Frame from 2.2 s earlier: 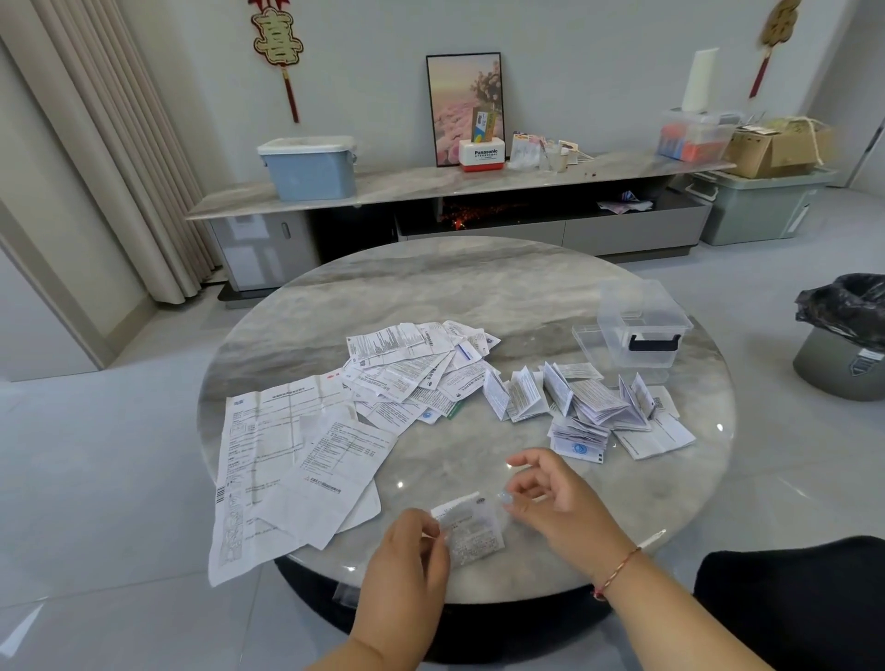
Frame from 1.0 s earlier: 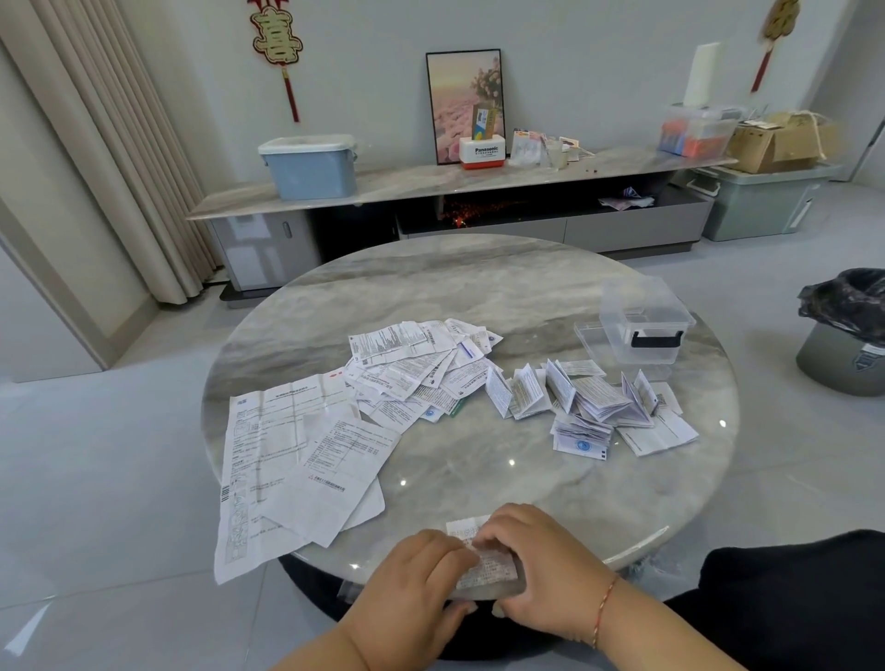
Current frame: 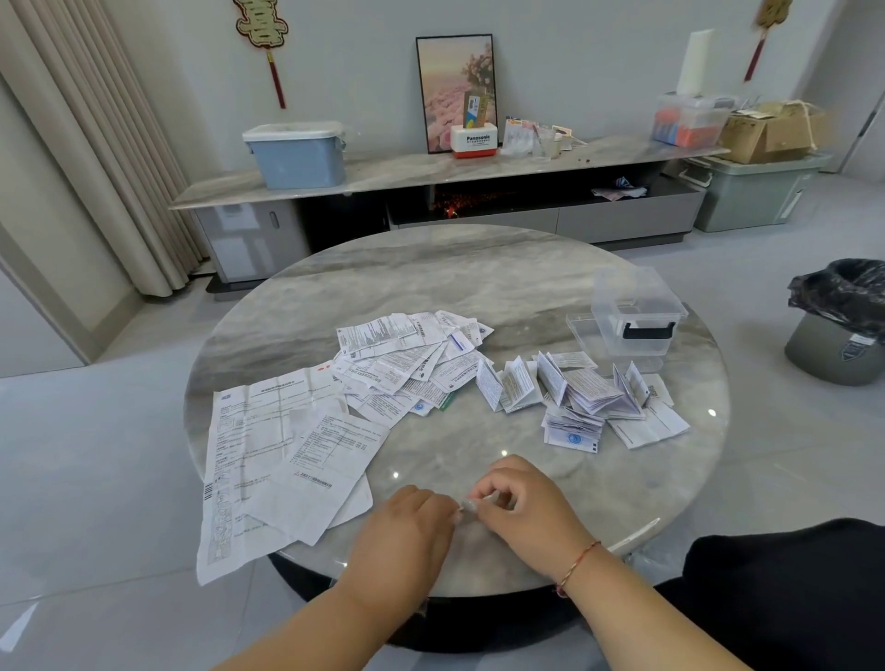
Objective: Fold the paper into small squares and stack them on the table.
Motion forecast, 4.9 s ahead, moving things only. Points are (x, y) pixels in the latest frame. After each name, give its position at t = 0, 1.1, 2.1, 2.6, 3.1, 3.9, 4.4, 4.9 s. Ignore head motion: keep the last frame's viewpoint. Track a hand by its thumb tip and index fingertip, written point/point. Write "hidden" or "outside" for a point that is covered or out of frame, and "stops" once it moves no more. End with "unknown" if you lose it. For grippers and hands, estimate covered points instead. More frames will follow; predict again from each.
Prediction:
small printed leaflet: (466, 508) (625, 436) stops
white leaflet with bold title: (319, 475) (338, 457) (470, 509) (469, 512) (473, 523) (466, 533) (463, 526) (474, 492)
left hand: (454, 520)/(452, 534) (373, 465)/(340, 464) (445, 527)/(427, 559) (491, 597)/(483, 541) (446, 526)/(445, 514) (458, 565)/(456, 547) (456, 567)/(454, 534) (468, 478)/(450, 515)
right hand: (468, 503)/(470, 511) (652, 443)/(649, 440) (493, 508)/(493, 478) (483, 528)/(493, 498) (491, 516)/(489, 484) (486, 560)/(471, 522) (471, 519)/(472, 500) (473, 481)/(471, 494)

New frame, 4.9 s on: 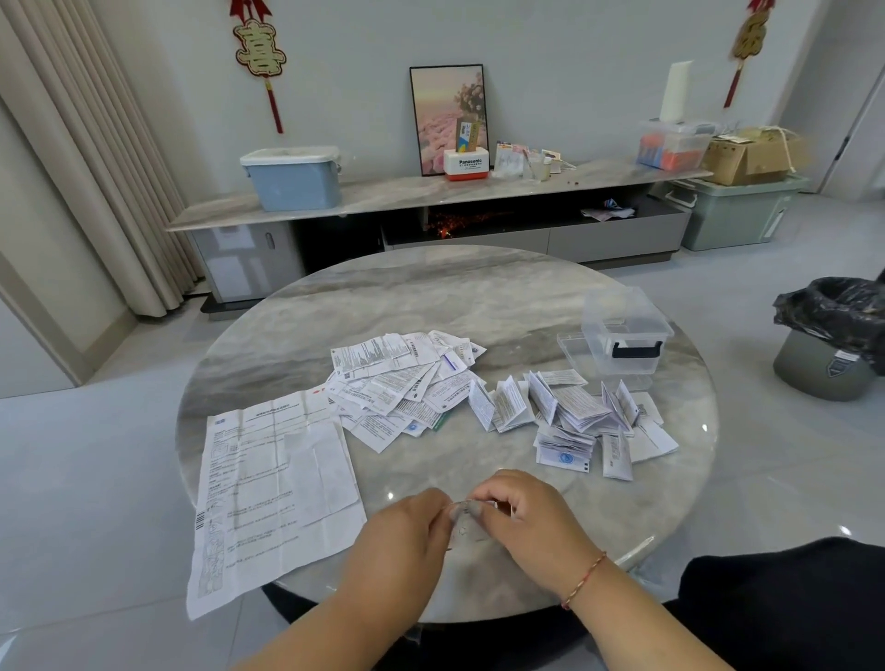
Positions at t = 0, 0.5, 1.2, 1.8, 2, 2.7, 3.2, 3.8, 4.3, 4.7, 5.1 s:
white leaflet with bold title: (465, 513) (592, 402) (605, 402) stops
small white slip with green logo: (317, 463) (317, 463) (317, 463) (317, 463) (317, 463) (342, 461) (453, 494) (465, 525) (465, 539) (470, 538) (463, 519)
left hand: (459, 499)/(442, 537) (384, 492)/(360, 461) (374, 501)/(361, 490) (340, 524)/(338, 512) (353, 506)/(347, 519) (376, 504)/(365, 493) (442, 513)/(431, 513) (459, 597)/(467, 545) (455, 538)/(454, 513) (458, 549)/(456, 540) (459, 528)/(456, 542)
right hand: (464, 502)/(463, 515) (617, 409)/(605, 394) (506, 446)/(506, 430) (472, 544)/(475, 533) (475, 538)/(474, 519) (470, 537)/(474, 527) (461, 558)/(448, 499) (474, 521)/(483, 487) (468, 533)/(490, 538) (474, 523)/(512, 534) (466, 498)/(477, 491)

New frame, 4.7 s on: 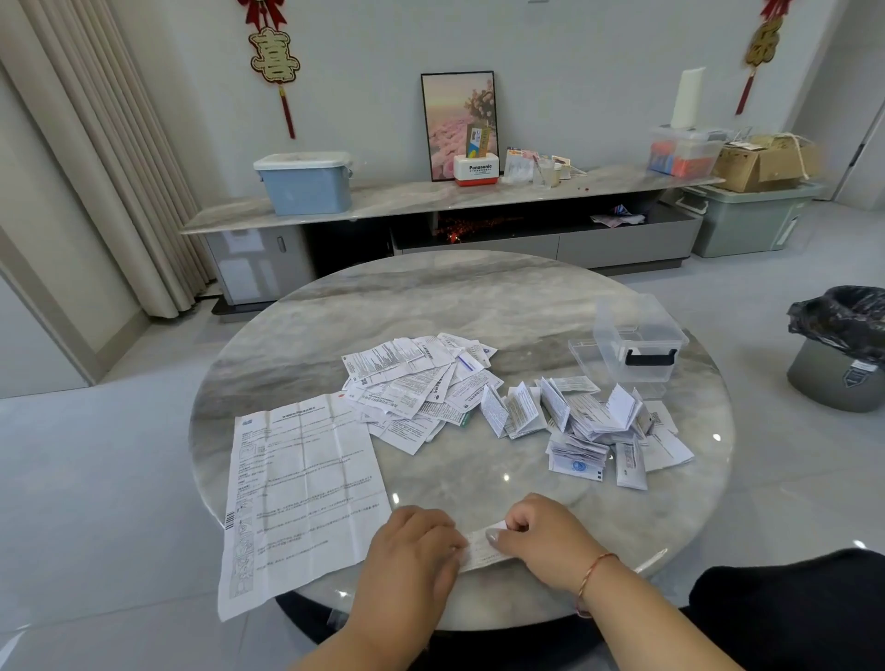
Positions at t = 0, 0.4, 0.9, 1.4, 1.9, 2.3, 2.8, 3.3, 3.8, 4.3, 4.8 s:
small white slip with green logo: (483, 546) (475, 527) (480, 528) (596, 413) stops
large creased printed sheet: (306, 495) (306, 495) (306, 495) (306, 495) (309, 498) (310, 528) (426, 525) (455, 522) (457, 521) (458, 529) (462, 539)
left hand: (470, 557)/(467, 548) (471, 535)/(468, 550) (459, 497)/(462, 524) (408, 531)/(370, 467) (374, 590)/(360, 556) (323, 576)/(403, 528) (383, 523)/(384, 444) (447, 598)/(468, 567) (423, 551)/(436, 548) (444, 597)/(460, 545) (448, 557)/(448, 544)
right hand: (486, 531)/(525, 543) (478, 505)/(489, 499) (488, 502)/(491, 512) (624, 424)/(608, 416) (573, 439)/(572, 418) (471, 547)/(456, 494) (467, 535)/(467, 525) (489, 535)/(500, 517) (517, 581)/(497, 524) (493, 539)/(502, 517) (499, 556)/(494, 534)

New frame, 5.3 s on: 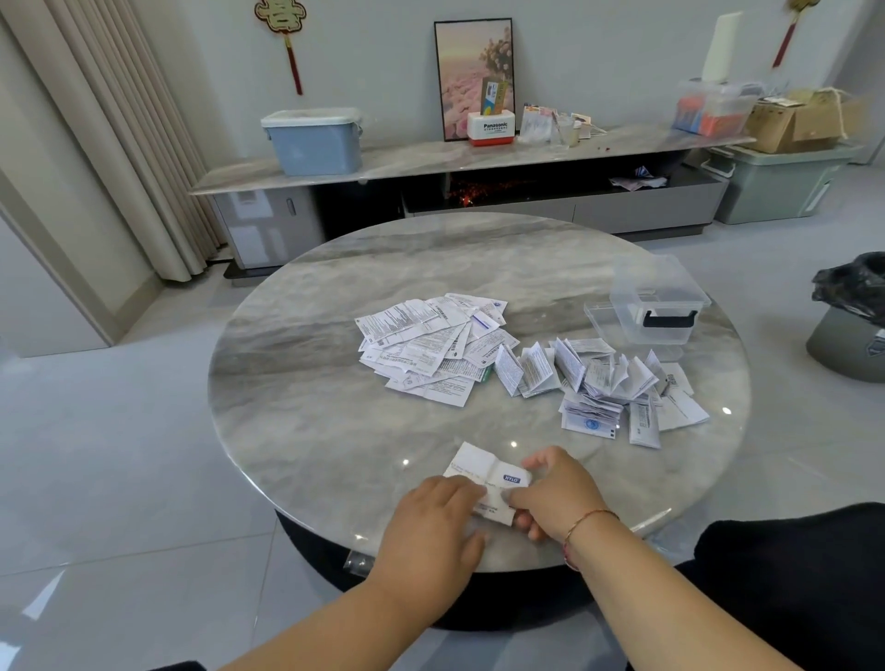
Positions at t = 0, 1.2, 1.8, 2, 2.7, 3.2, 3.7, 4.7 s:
large creased printed sheet: (488, 483) (487, 476) (509, 470) (501, 427) (524, 410) stops
white leaflet with dense text: (405, 321) (405, 321) (405, 321) (405, 321) (405, 321) (432, 316) (436, 380) (472, 482)
left hand: (479, 541)/(485, 506) (466, 483)/(457, 500) (485, 435)/(473, 454) (466, 413)/(469, 428) (433, 345)/(422, 337) (411, 332)/(404, 342) (412, 366)/(422, 356) (430, 496)/(431, 449)
right hand: (504, 494)/(517, 467) (475, 479)/(474, 474) (505, 443)/(538, 458) (568, 420)/(560, 406) (532, 429)/(532, 409) (532, 424)/(535, 406) (492, 426)/(500, 417) (496, 484)/(500, 463)

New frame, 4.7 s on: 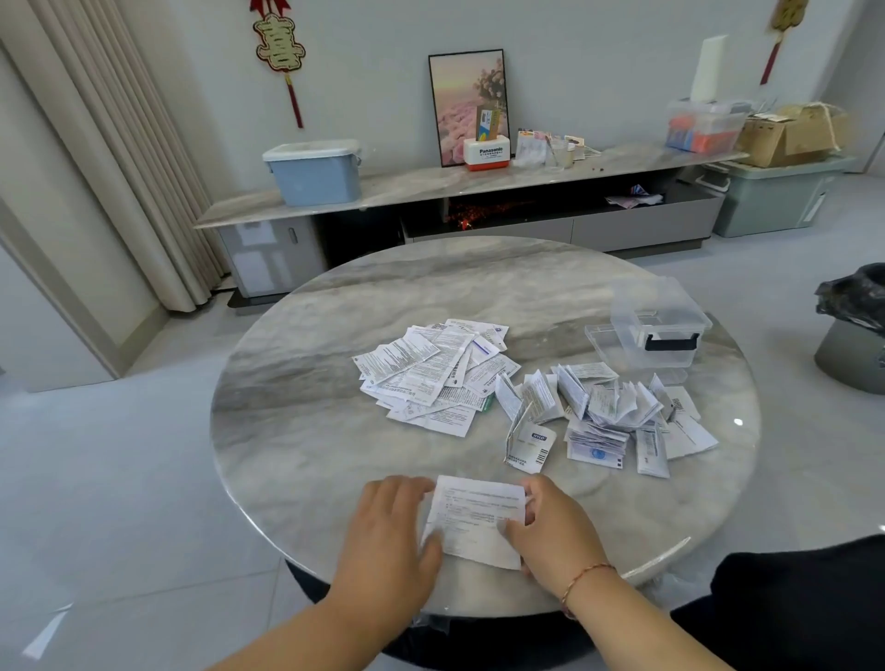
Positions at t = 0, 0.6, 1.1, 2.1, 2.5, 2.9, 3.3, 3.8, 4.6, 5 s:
white leaflet with dense text: (476, 520) (477, 537) (482, 542) (481, 530) (474, 519) (509, 490) (546, 446) stops
small thin printed slip: (404, 353) (404, 353) (404, 353) (404, 353) (404, 353) (404, 353) (404, 353) (404, 349) (478, 450) (474, 519)
left hand: (432, 537)/(432, 488) (460, 564)/(448, 578) (484, 598)/(478, 560) (457, 548)/(462, 547) (466, 506)/(464, 524) (468, 477)/(474, 488) (404, 450)/(410, 440) (416, 383)/(408, 374) (433, 481)/(439, 479) (464, 525)/(436, 546)
right hand: (500, 521)/(504, 498) (494, 564)/(498, 548) (502, 540)/(504, 509) (485, 520)/(485, 517) (478, 508)/(474, 519) (538, 478)/(525, 483) (579, 457)/(578, 450) (554, 464)/(566, 465) (479, 494)/(498, 454) (494, 516)/(497, 505)

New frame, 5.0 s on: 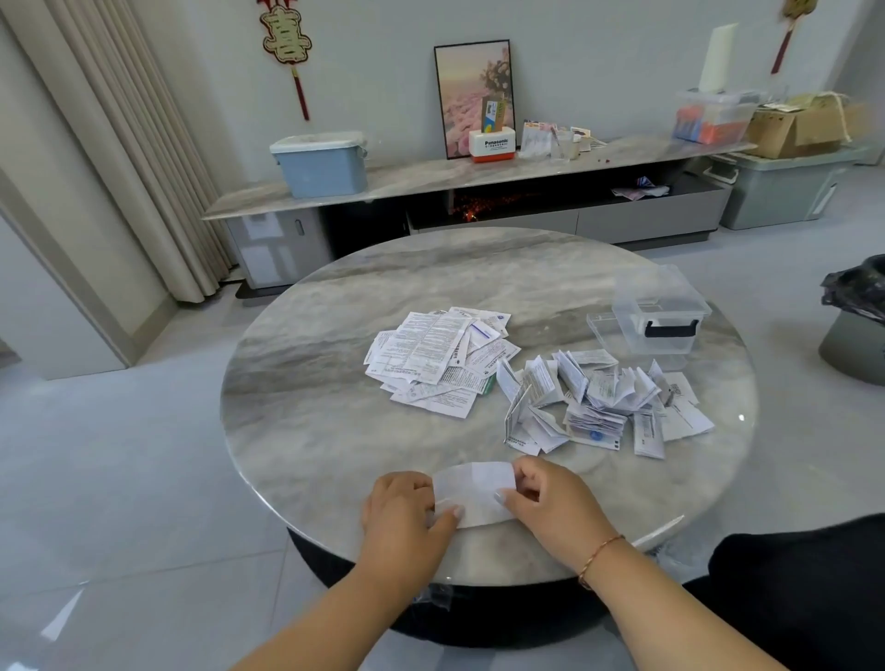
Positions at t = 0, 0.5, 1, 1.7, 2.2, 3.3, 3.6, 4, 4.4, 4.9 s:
small thin printed slip: (474, 494) (484, 523) (465, 528) (476, 522) (481, 426) (487, 430) stops
printed leaflet with blue logo: (422, 346) (422, 346) (422, 346) (422, 346) (422, 346) (410, 424) (465, 503) (457, 532) (475, 551) (464, 526)
left hand: (465, 501)/(438, 521) (467, 560)/(484, 543) (449, 537)/(454, 499) (457, 517)/(460, 525) (456, 432)/(458, 438) (390, 502)/(420, 492) (428, 529)/(461, 511) (481, 636)/(464, 548) (444, 595)/(461, 586) (441, 544)/(435, 502)
right hand: (494, 493)/(498, 482) (485, 516)/(505, 486) (477, 524)/(506, 528) (475, 523)/(476, 532) (547, 469)/(537, 472) (502, 498)/(508, 453) (481, 531)/(492, 540) (486, 533)/(506, 470) (505, 610)/(477, 517) (481, 524)/(493, 471)

